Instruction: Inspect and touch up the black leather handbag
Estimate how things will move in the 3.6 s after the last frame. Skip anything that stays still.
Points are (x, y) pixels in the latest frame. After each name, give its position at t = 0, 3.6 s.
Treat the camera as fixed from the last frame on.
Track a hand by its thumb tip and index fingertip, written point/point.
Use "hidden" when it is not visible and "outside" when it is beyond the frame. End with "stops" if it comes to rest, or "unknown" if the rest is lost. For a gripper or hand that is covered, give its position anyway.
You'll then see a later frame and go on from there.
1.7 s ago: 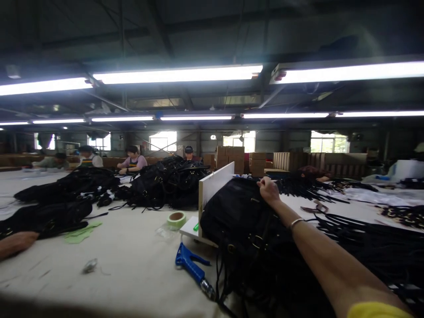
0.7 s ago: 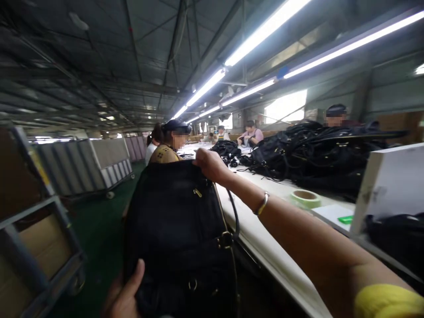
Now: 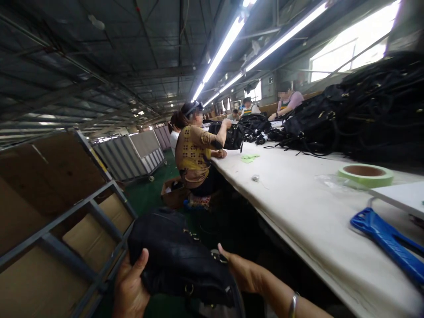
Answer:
black leather handbag: (182, 261) (228, 255)
left hand: (152, 248)/(144, 232) (214, 247)/(214, 252)

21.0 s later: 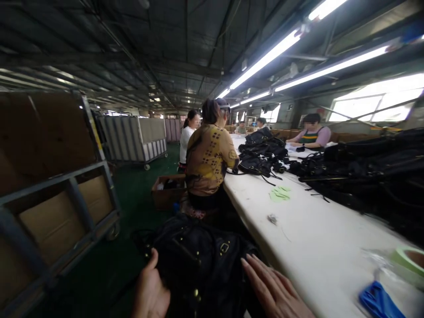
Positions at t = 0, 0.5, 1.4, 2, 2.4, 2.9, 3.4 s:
black leather handbag: (197, 265) (188, 265) (172, 277) (184, 301) (185, 302) (188, 303) (189, 299)
left hand: (163, 248)/(172, 244) (166, 242)/(176, 240) (167, 272)/(166, 262) (171, 278)/(174, 268) (169, 278)/(172, 267) (174, 278)/(179, 264) (164, 276)/(165, 262)
right hand: (246, 303)/(238, 263) (225, 289)/(203, 266) (191, 261)/(189, 264) (190, 261)/(194, 271) (188, 267)/(190, 275) (196, 274)/(191, 278) (213, 250)/(213, 266)

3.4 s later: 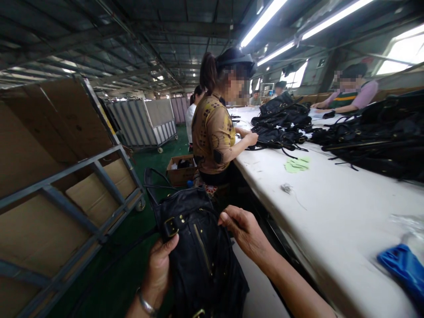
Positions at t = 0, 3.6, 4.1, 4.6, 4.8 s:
black leather handbag: (200, 252) (213, 244) (216, 221) (218, 230) (220, 245)
left hand: (177, 234)/(178, 224) (198, 232)/(205, 219) unknown
right hand: (221, 214)/(222, 227) (218, 239)/(213, 233) (226, 229)/(225, 234) (235, 230)/(228, 230) (235, 229)/(236, 236)

